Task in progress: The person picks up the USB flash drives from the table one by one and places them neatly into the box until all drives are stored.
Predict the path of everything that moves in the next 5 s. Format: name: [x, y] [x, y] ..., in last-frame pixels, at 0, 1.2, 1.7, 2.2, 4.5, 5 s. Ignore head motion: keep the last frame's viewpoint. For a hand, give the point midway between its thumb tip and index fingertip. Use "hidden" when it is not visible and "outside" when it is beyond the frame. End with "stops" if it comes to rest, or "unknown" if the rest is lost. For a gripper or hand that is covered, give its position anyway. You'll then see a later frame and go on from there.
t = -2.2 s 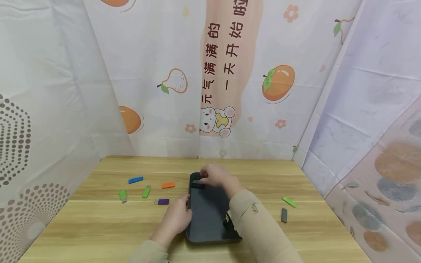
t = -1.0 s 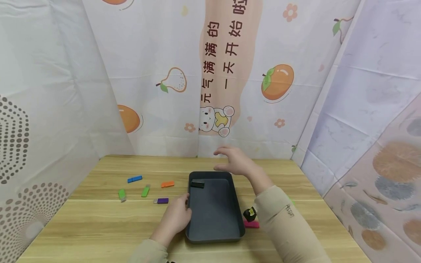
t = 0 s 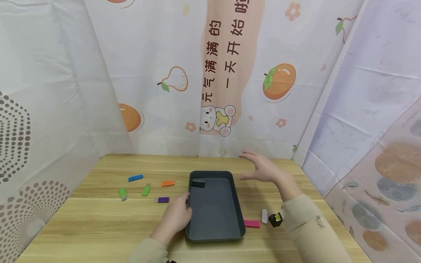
right hand: [238, 168] [268, 177] [277, 184] [283, 191] [293, 206] [293, 206]

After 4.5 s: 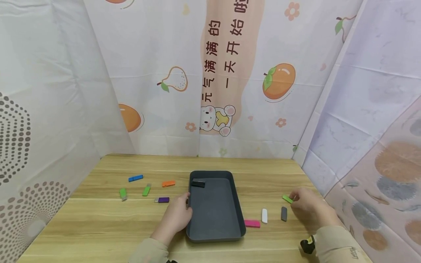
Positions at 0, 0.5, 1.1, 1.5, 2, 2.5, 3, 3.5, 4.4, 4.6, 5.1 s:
light green USB flash drive: [289, 199] [288, 199] [288, 198] [287, 195] [286, 190] [282, 184] [277, 178] [271, 174] [251, 166] [249, 165] [241, 162]
right hand: [293, 206] [293, 206] [293, 204] [290, 201] [290, 195] [286, 190] [279, 183] [273, 177] [253, 170] [250, 169] [242, 166]

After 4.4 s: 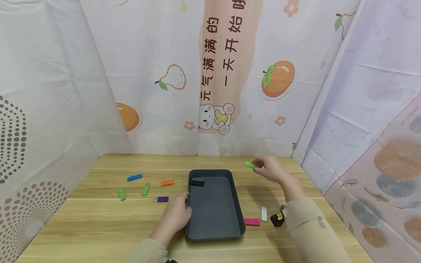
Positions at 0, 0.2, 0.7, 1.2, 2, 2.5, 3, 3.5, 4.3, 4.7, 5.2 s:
light green USB flash drive: [251, 165] [248, 163] [240, 161] [235, 161] [223, 165] [213, 169] [207, 173] [203, 177] [200, 182] [197, 184] [195, 185]
right hand: [252, 168] [249, 167] [242, 165] [235, 164] [223, 168] [213, 172] [208, 176] [204, 181] [201, 185] [198, 187] [196, 188]

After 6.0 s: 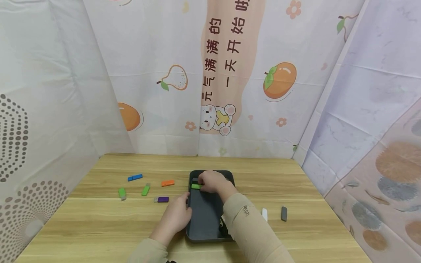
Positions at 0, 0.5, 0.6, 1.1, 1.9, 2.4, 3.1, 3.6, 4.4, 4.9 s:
right hand: [197, 189] [197, 189] [197, 189] [201, 182] [214, 171] [227, 172] [241, 178] [248, 184] [251, 199] [251, 207]

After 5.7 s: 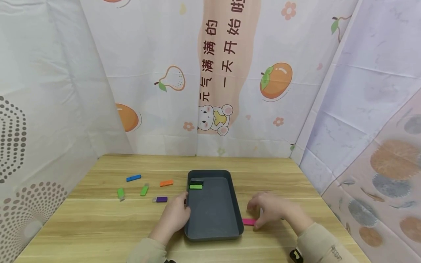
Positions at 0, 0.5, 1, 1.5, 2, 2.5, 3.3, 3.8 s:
pink USB flash drive: [249, 222] [249, 222] [249, 222] [250, 222] [250, 221] [249, 217] [253, 205] [255, 196]
right hand: [251, 222] [250, 225] [252, 224] [252, 224] [252, 224] [252, 220] [256, 209] [258, 200]

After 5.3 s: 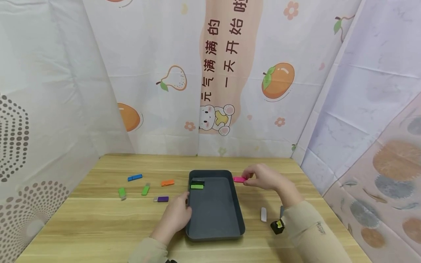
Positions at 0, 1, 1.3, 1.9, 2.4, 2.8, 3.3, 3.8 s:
pink USB flash drive: [240, 179] [221, 173] [214, 174] [207, 179] [202, 184] [198, 187] [196, 189] [195, 190]
right hand: [243, 184] [223, 178] [217, 179] [208, 183] [204, 188] [200, 191] [198, 193] [198, 194]

